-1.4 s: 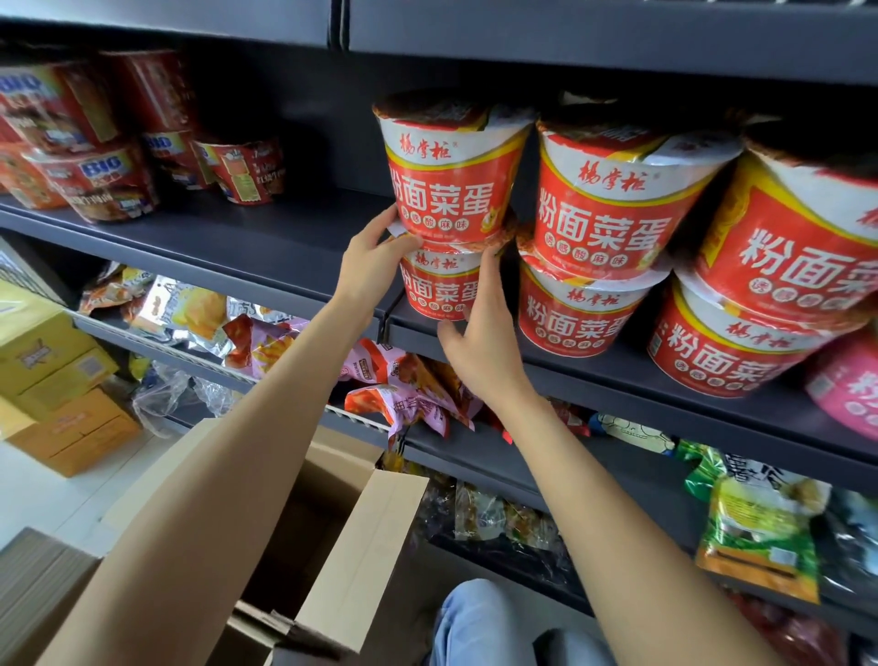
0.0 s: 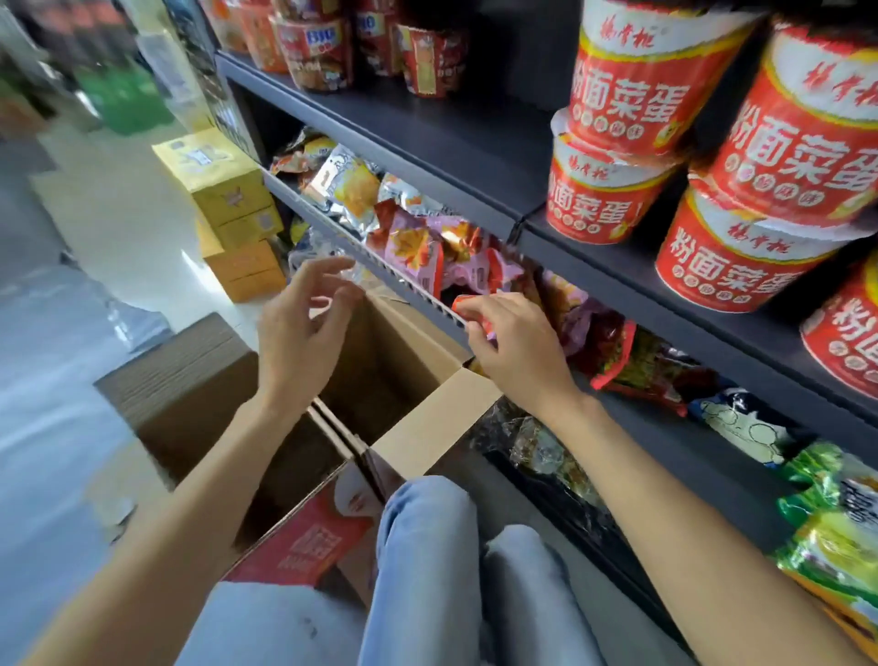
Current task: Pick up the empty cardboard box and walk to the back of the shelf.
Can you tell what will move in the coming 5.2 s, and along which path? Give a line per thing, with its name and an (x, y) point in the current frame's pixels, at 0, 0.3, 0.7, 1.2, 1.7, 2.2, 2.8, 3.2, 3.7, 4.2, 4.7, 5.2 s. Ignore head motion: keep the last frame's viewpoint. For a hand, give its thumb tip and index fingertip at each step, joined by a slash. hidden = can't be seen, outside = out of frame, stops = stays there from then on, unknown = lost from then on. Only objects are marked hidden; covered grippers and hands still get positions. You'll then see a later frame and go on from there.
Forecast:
open cardboard box with pink print: (247, 460) (247, 460) (249, 460) (184, 427) outside outside outside outside outside outside outside outside
open cardboard box with red print: (391, 384) (391, 384) (377, 374) (347, 334) (141, 230) outside outside outside outside outside outside outside
left hand: (350, 286)/(356, 263) (297, 452)/(289, 441) (357, 500)/(337, 468) (260, 467)/(272, 452) outside outside outside outside outside outside outside outside
right hand: (476, 318)/(459, 306) (392, 399)/(378, 385) (407, 447)/(378, 422) (375, 411)/(356, 403) (156, 294)/(130, 285) outside outside outside outside outside outside outside

